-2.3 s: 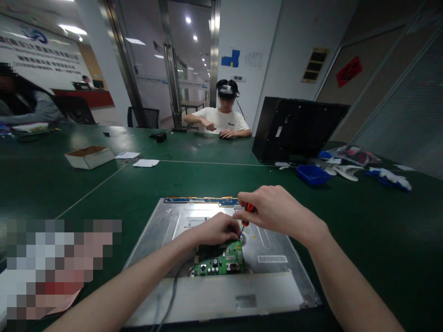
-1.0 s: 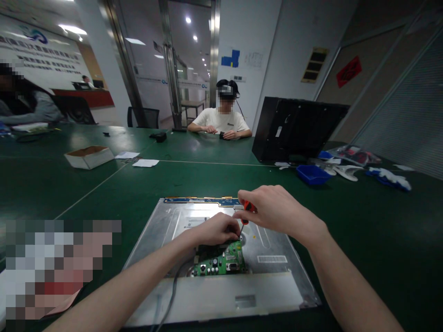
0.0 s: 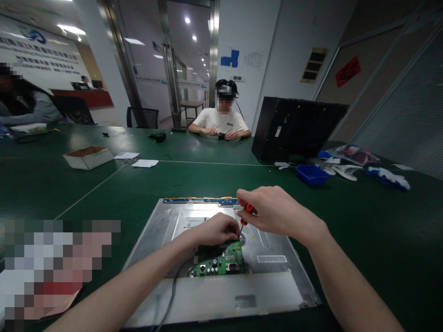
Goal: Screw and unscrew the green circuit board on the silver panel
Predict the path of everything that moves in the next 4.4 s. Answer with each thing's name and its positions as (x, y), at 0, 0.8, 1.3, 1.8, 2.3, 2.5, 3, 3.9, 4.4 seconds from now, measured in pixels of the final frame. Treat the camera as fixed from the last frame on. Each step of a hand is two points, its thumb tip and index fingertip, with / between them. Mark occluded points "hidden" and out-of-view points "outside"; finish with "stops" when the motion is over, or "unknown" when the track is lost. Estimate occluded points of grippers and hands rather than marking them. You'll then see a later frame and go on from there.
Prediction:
orange-handled screwdriver: (246, 216) (246, 214) (245, 213) (246, 213) (244, 214) (245, 214) (246, 213) (249, 211) (251, 208)
left hand: (235, 240)/(239, 240) (234, 239)/(239, 239) (234, 240)/(241, 239) (235, 240)/(239, 239) (234, 240)/(238, 239) (234, 240)/(239, 239) (234, 240)/(239, 240) (234, 241)/(239, 239) (215, 212)/(217, 210)
right hand: (242, 213)/(245, 209) (244, 213)/(243, 209) (242, 215)/(243, 210) (246, 212)/(245, 209) (247, 215)/(243, 211) (247, 215)/(242, 211) (245, 214)/(244, 207) (248, 212)/(247, 205) (251, 209)/(250, 203)

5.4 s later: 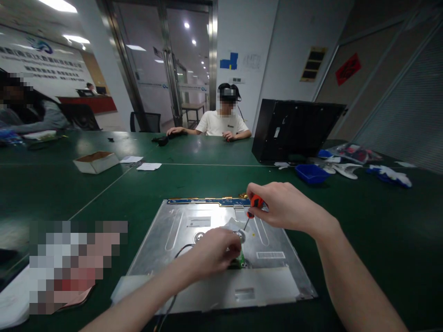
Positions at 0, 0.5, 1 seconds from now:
orange-handled screwdriver: (253, 207) (270, 220) (276, 219)
left hand: (230, 252)/(236, 255) (242, 267)/(245, 268) (242, 269)/(245, 270)
right hand: (252, 209)/(252, 202) (266, 219)/(269, 215) (272, 216)/(278, 211)

